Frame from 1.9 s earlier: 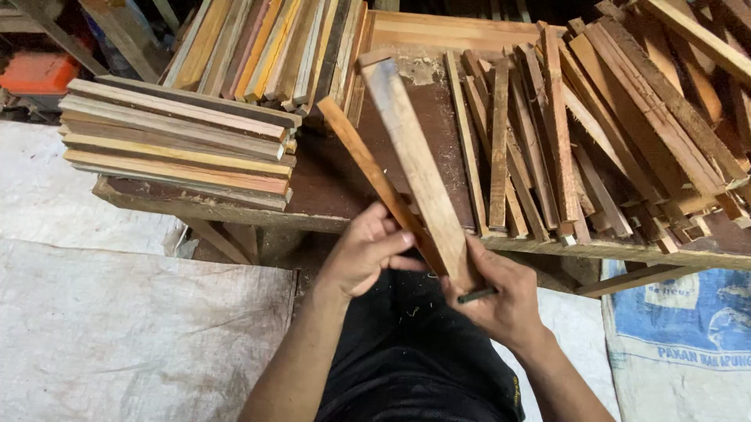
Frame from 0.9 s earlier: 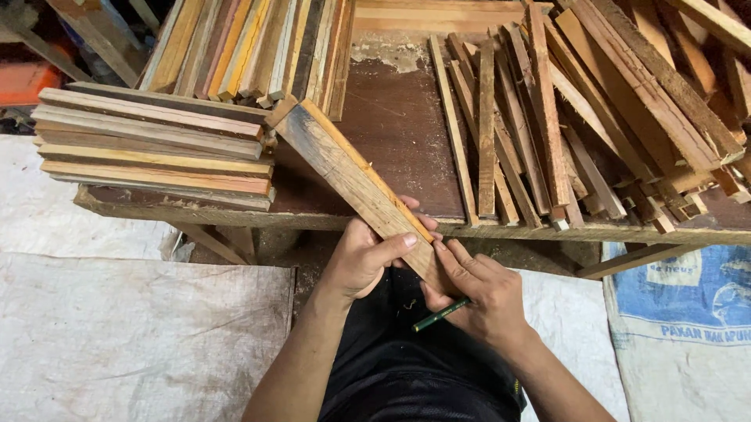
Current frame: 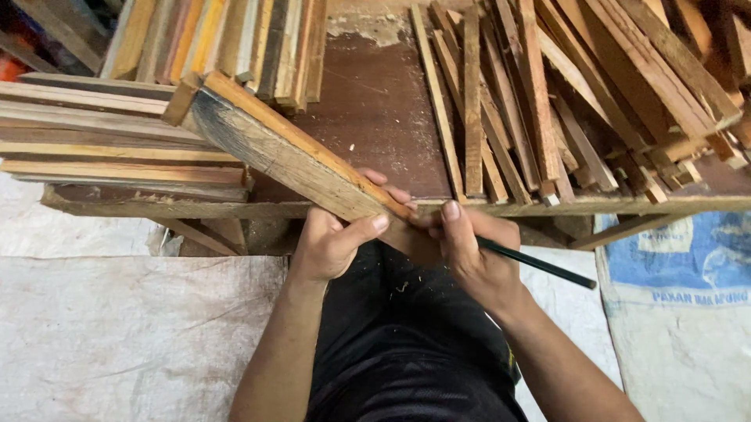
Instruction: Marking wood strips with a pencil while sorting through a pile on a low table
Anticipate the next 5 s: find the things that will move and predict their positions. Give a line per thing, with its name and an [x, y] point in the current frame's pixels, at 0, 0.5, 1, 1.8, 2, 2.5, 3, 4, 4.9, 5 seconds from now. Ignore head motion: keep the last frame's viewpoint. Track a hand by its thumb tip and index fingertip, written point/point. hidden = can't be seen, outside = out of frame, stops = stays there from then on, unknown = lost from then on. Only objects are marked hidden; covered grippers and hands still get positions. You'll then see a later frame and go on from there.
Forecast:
wooden template with end block: [307, 176] [283, 164] [366, 190] [320, 174] [311, 169] [294, 178] [312, 190] [125, 208] [223, 160] [273, 144]
green pencil: [516, 257] [521, 259] [464, 211] [507, 248] [485, 241] [502, 263] [484, 285] [216, 129] [345, 255] [371, 250]
orange wood strip: [315, 149] [296, 143] [360, 131] [332, 149] [322, 144] [311, 153] [348, 156] [120, 86] [134, 102] [134, 102]
left hand: [387, 222]/[382, 182] [376, 217]/[369, 172] [427, 266]/[423, 269] [401, 235]/[397, 191] [396, 236]/[399, 193] [367, 227]/[366, 175] [359, 236]/[357, 162] [159, 203]/[152, 170] [294, 202]/[282, 154] [338, 190]/[324, 144]
right hand: [442, 201]/[425, 227] [468, 217]/[456, 209] [404, 161]/[379, 154] [427, 192]/[417, 243] [413, 194]/[405, 239] [454, 215]/[439, 204] [424, 234]/[410, 228] [180, 114]/[184, 99] [289, 261]/[297, 185] [330, 241]/[351, 182]

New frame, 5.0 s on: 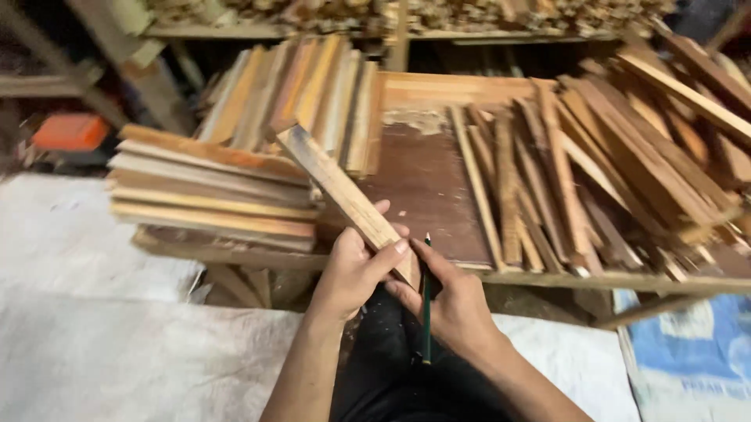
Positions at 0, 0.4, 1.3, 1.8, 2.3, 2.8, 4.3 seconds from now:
wooden template with end block: [350, 202] [494, 188] [548, 179] [525, 182] [521, 182] [525, 188] [495, 151]
green pencil: [426, 299] [531, 298] [573, 295] [545, 288] [690, 248] [567, 232] [561, 278]
reddish-brown wood strip: [561, 170] [561, 170] [561, 170] [561, 170] [561, 170] [557, 147] [380, 203]
rough tan wood strip: [507, 188] [507, 188] [481, 181] [483, 193] [488, 184] stops
left hand: [402, 244]/[387, 205] [474, 220]/[467, 219] [474, 224]/[474, 237] [479, 233]/[449, 213] [538, 197]/[525, 184] [543, 193]/[537, 193] [435, 235]/[441, 223]
right hand: [391, 288]/[409, 238] [498, 266]/[524, 234] [541, 262]/[572, 238] [524, 257]/[551, 233] [660, 210]/[703, 182] [556, 215]/[580, 192] [527, 232]/[519, 216]

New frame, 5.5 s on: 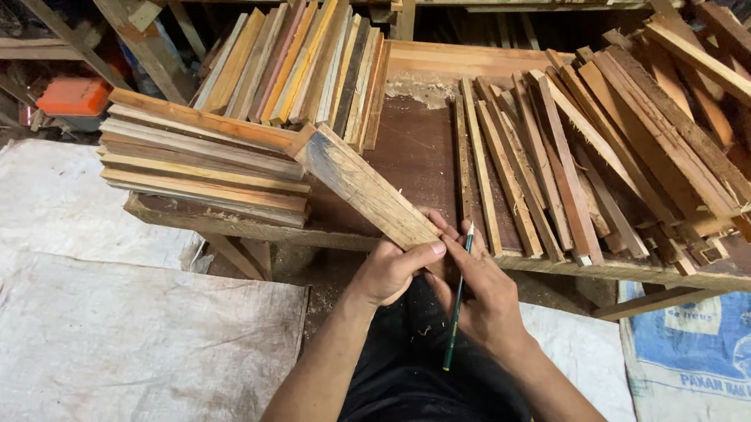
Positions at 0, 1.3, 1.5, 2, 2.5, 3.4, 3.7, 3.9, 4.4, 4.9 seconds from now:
wooden template with end block: [373, 202] [405, 220] [367, 205] [329, 192] [309, 186] [311, 203] [343, 200] [330, 183] [256, 184] [208, 166]
green pencil: [458, 299] [536, 241] [528, 265] [535, 270] [552, 272] [531, 282] [485, 274] [462, 255] [399, 192] [300, 139]
reddish-brown wood strip: [393, 188] [399, 170] [376, 179] [338, 172] [319, 169] [325, 182] [364, 185] [357, 169] [266, 106] [212, 110]
left hand: [442, 249]/[444, 228] [468, 299]/[470, 290] [448, 269]/[445, 258] [418, 238]/[425, 196] [379, 225]/[381, 180] [382, 241]/[391, 193] [393, 240]/[401, 180] [375, 217]/[372, 161] [278, 171]/[280, 148] [231, 154]/[222, 135]
right hand: [430, 278]/[448, 238] [460, 179]/[427, 182] [449, 211]/[427, 243] [466, 232]/[454, 266] [493, 243]/[481, 249] [471, 256]/[456, 272] [430, 237]/[423, 214] [411, 224]/[404, 201] [351, 152]/[344, 148] [261, 122]/[250, 121]

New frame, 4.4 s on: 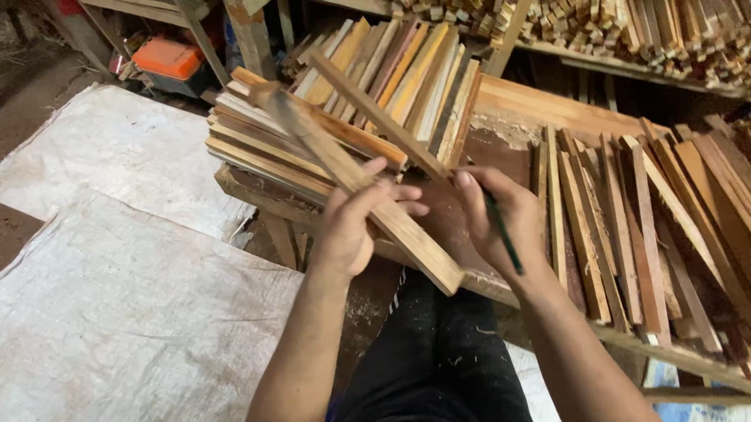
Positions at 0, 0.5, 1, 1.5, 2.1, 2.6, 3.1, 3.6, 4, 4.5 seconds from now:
wooden template with end block: [358, 188] [312, 159] [319, 156] [576, 192] [615, 211] [576, 199] [561, 200] [562, 198] [537, 193] [504, 193]
green pencil: [499, 229] [405, 154] [458, 207] [595, 315] [628, 333] [608, 317] [597, 334] [602, 335] [584, 328] [570, 320]
reddish-brown wood strip: [381, 117] [323, 107] [342, 120] stops
rough tan wood strip: [541, 188] [541, 188] [541, 188] [535, 218] [526, 225] [517, 214] [482, 202] [484, 202] [469, 206] [452, 204]
left hand: [388, 181]/[384, 158] [340, 154]/[327, 132] [362, 158]/[349, 135] [555, 233]/[532, 225] [547, 247]/[529, 236] [540, 251]/[544, 226] [546, 261]/[545, 239] [537, 261]/[535, 233] [534, 259]/[530, 245] [539, 266]/[538, 270]
right hand: [461, 180]/[452, 174] [373, 130]/[363, 127] [398, 175]/[403, 148] [553, 274]/[588, 257] [591, 283]/[611, 272] [554, 281]/[572, 263] [544, 291]/[580, 269] [550, 294]/[586, 269] [537, 292]/[577, 264] [527, 293]/[566, 262]

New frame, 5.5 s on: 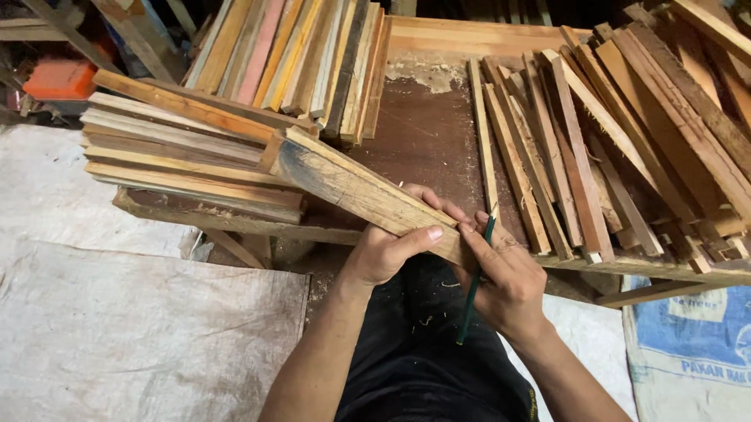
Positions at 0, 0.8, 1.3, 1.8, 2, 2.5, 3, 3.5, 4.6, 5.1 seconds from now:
wooden template with end block: [373, 199] [366, 208] [358, 203] [364, 206] [373, 211] [302, 192] [323, 202] [225, 187] [213, 155] [428, 126]
green pencil: [476, 279] [532, 262] [576, 276] [506, 243] [507, 231] [571, 251] [516, 236] [365, 135] [338, 106] [486, 252]
rough tan wood strip: [381, 183] [379, 184] [371, 179] [374, 179] [376, 171] [314, 172] [337, 165] [226, 73] [246, 94] [246, 94]
left hand: [446, 233]/[439, 205] [457, 254]/[458, 226] [439, 245]/[434, 208] [458, 257]/[453, 229] [468, 264]/[464, 231] [362, 218]/[355, 180] [367, 232]/[371, 153] [242, 161]/[245, 155] [240, 130]/[242, 126] [466, 166]/[452, 153]
right hand: [453, 251]/[459, 229] [458, 213]/[435, 249] [496, 223]/[479, 220] [420, 203]/[406, 210] [412, 181]/[390, 181] [507, 226]/[493, 236] [437, 213]/[427, 232] [316, 112]/[327, 112] [278, 76]/[281, 60] [442, 220]/[472, 180]

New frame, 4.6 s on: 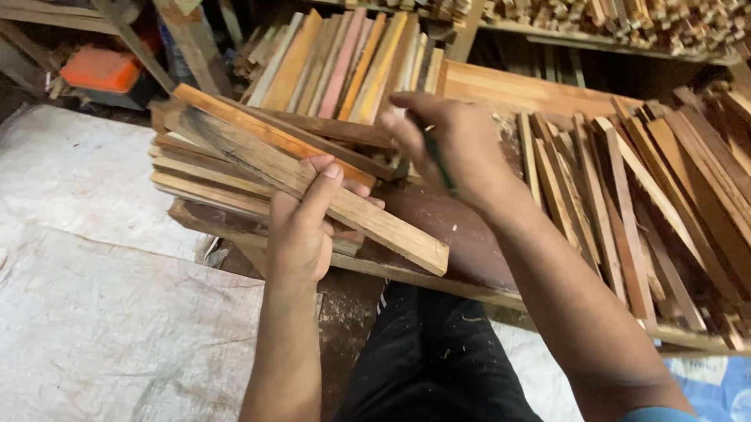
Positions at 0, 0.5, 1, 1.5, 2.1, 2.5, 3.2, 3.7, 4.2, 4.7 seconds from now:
wooden template with end block: [303, 185] [503, 179] [531, 240] [542, 236] [564, 242] [564, 242] [595, 208] [596, 185] [479, 240] [484, 254]
green pencil: [434, 155] [553, 309] [641, 309] [612, 273] [648, 321] [561, 326] [591, 308] [638, 340] [572, 351] [576, 360]
pale pink wood strip: [625, 223] [625, 223] [637, 203] [609, 187] [542, 200] [507, 201] [476, 174] [486, 215] [492, 228] [488, 234]
left hand: [339, 167]/[333, 160] [536, 222]/[517, 205] [551, 228]/[533, 218] [553, 231]/[554, 212] [586, 235]/[573, 246] [547, 232]/[527, 249] [539, 182]/[524, 172] [555, 255]/[542, 234] [571, 304]/[563, 277] [565, 306]/[559, 279]
right hand: [384, 121]/[384, 104] [512, 273]/[541, 236] [636, 277]/[657, 260] [609, 258]/[634, 234] [598, 268]/[606, 244] [536, 295]/[583, 263] [585, 292]/[628, 274] [585, 290]/[623, 269] [536, 324]/[561, 296] [544, 329]/[563, 306]

